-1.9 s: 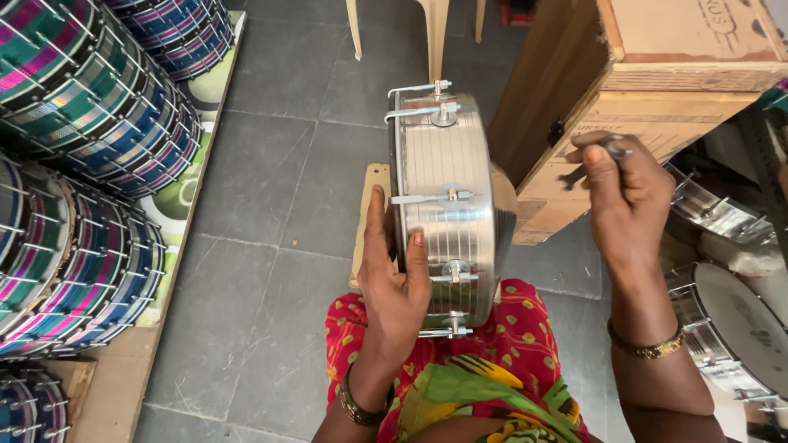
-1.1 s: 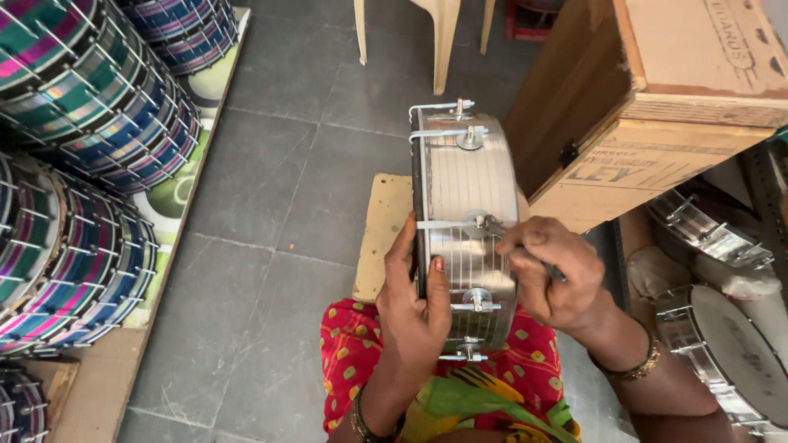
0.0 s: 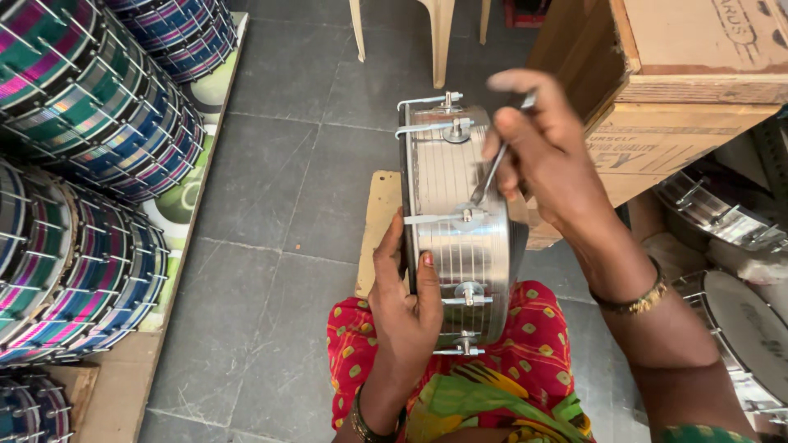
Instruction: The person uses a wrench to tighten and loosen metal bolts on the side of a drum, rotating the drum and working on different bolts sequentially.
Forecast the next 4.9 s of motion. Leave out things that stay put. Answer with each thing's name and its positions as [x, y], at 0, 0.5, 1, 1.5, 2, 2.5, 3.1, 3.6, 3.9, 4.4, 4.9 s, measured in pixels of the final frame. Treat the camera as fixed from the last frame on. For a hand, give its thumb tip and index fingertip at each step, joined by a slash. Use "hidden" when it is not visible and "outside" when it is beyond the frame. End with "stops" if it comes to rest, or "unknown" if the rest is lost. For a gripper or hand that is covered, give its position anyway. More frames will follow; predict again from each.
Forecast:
metal wrench: [502, 151] [507, 182] [512, 223] [536, 183] [494, 156] [483, 162] [492, 171] [493, 203] [475, 168] [494, 204] [507, 203]
right hand: [501, 111]/[496, 82] [496, 175]/[512, 116] [501, 216]/[498, 200] [527, 175]/[563, 106] [482, 134]/[496, 65] [469, 152]/[480, 88] [471, 158]/[481, 94] [473, 201]/[485, 149] [456, 149]/[451, 92] [479, 198]/[481, 152] [497, 206]/[512, 146]

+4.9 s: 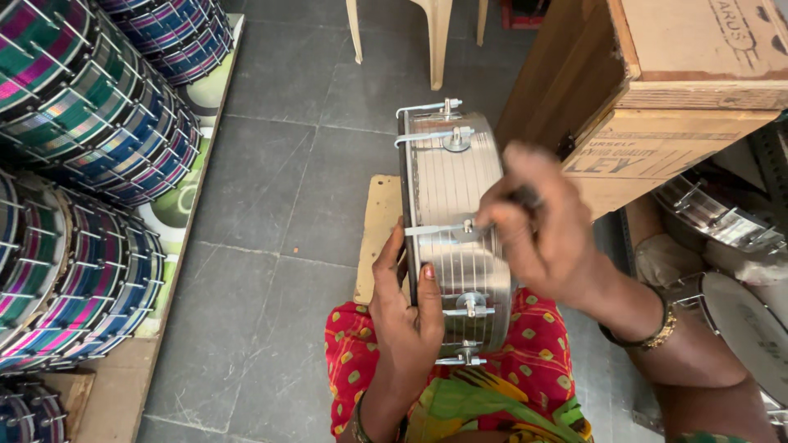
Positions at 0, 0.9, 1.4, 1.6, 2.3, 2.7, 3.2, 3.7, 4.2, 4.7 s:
metal wrench: [507, 207] [493, 215] [510, 190] [499, 230] [492, 223] [480, 175] [493, 231] [480, 177] [500, 174] [520, 175]
right hand: [497, 209]/[512, 148] [479, 212]/[485, 173] [499, 182]/[510, 116] [471, 232]/[477, 206] [478, 221]/[486, 184] [461, 155]/[456, 101] [468, 233]/[476, 210] [464, 154]/[457, 108] [490, 148]/[497, 98] [513, 168]/[530, 114]

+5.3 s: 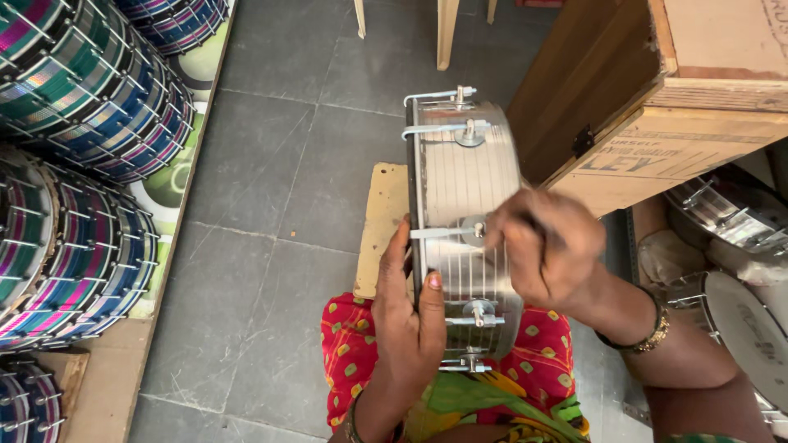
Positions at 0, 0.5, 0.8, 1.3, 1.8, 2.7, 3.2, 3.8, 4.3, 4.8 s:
shiny steel drum: [469, 231] [471, 238] [470, 233] [473, 236] [471, 233] [473, 239] [472, 227] [479, 252] [475, 286] [470, 308]
metal wrench: [523, 225] [552, 189] [516, 234] [566, 146] [522, 256] [546, 232] [517, 231] [537, 203] [592, 304] [556, 250]
left hand: [429, 275]/[401, 225] [431, 278]/[404, 229] [430, 276]/[405, 226] [431, 284]/[403, 232] [432, 281]/[405, 228] [436, 283]/[406, 230] [433, 275]/[404, 224] [438, 283]/[408, 228] [435, 255]/[386, 196] [412, 335]/[374, 274]
right hand: [510, 224]/[535, 192] [540, 183]/[565, 117] [506, 235]/[519, 214] [564, 124]/[581, 70] [530, 267]/[514, 245] [543, 224]/[554, 184] [510, 241]/[515, 221] [529, 173]/[525, 118] [618, 306]/[625, 245] [568, 224]/[565, 211]

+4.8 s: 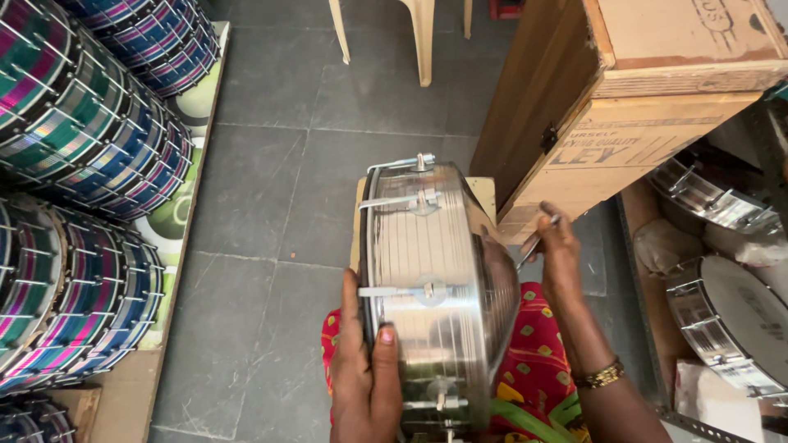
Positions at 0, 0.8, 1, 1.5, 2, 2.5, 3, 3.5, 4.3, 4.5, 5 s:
shiny steel drum: [436, 299] [427, 307] [432, 309] [453, 267] [445, 253] [457, 248] [453, 245] stops
metal wrench: [536, 241] hidden hidden hidden [525, 250] [622, 262] [513, 307] [556, 257] [562, 311] [507, 306] [553, 337]
left hand: [382, 327]/[347, 275] [362, 343]/[332, 295] [363, 356]/[332, 306] [409, 344]/[384, 297] [403, 298]/[370, 249] [420, 293]/[389, 243] [424, 297]/[392, 248] [420, 326]/[389, 277] stops
right hand: [543, 215]/[542, 203] [470, 239]/[457, 231] [474, 236]/[463, 225] [480, 192]/[462, 189] [530, 235]/[529, 232] [667, 263]/[690, 222] [505, 339]/[509, 335] [568, 245]/[570, 210] [550, 310]/[525, 289] [520, 295]/[508, 304] [520, 327]/[525, 338]

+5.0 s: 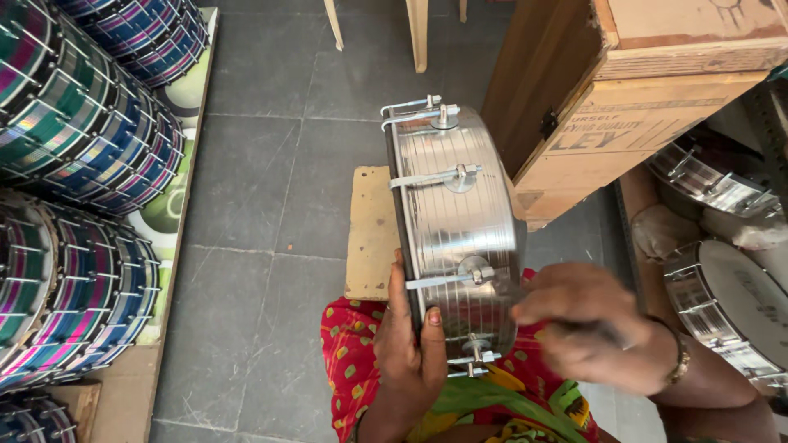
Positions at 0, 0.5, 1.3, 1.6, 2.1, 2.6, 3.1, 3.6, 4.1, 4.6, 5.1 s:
metal wrench: [566, 320] [548, 230] [566, 295] [518, 290] [544, 330] [565, 282] [512, 234] [534, 251] [544, 314] [589, 279] [503, 231]
right hand: [531, 311]/[538, 322] [551, 224]/[546, 189] [566, 299]/[548, 296] [518, 289]/[510, 283] [529, 327]/[509, 314] [554, 286]/[545, 266] [506, 218]/[492, 167] [526, 248]/[532, 198] [543, 322]/[507, 311] [565, 271]/[564, 237] [497, 222]/[482, 168]

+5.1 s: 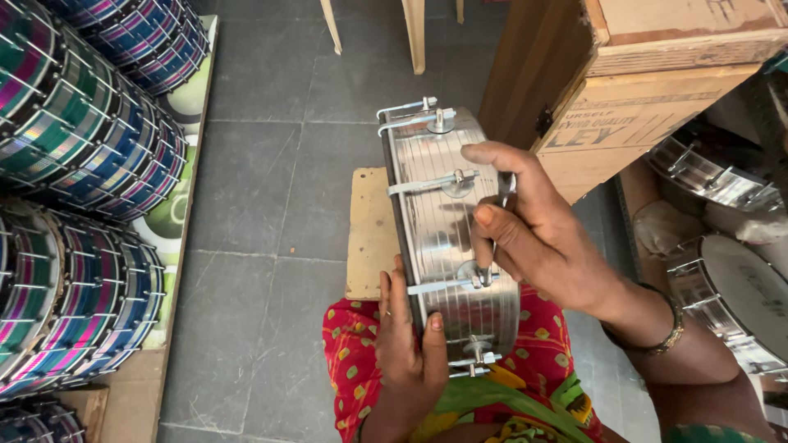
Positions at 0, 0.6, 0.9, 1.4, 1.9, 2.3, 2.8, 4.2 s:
metal wrench: [497, 226] [508, 235] [560, 300] [520, 227] [515, 235] [544, 312] [555, 280] [572, 299]
left hand: [435, 316]/[393, 272] [439, 319]/[399, 271] [436, 316]/[393, 271] [435, 315]/[394, 271] [440, 319]/[400, 273] [434, 317]/[372, 271] [431, 322]/[369, 279] [435, 323]/[378, 280]
right hand: [492, 218]/[476, 166] [496, 217]/[483, 168] [549, 316]/[575, 310] [517, 219]/[523, 155] [507, 219]/[502, 162] [539, 314]/[506, 299] [538, 268]/[523, 257] [555, 295]/[540, 285]

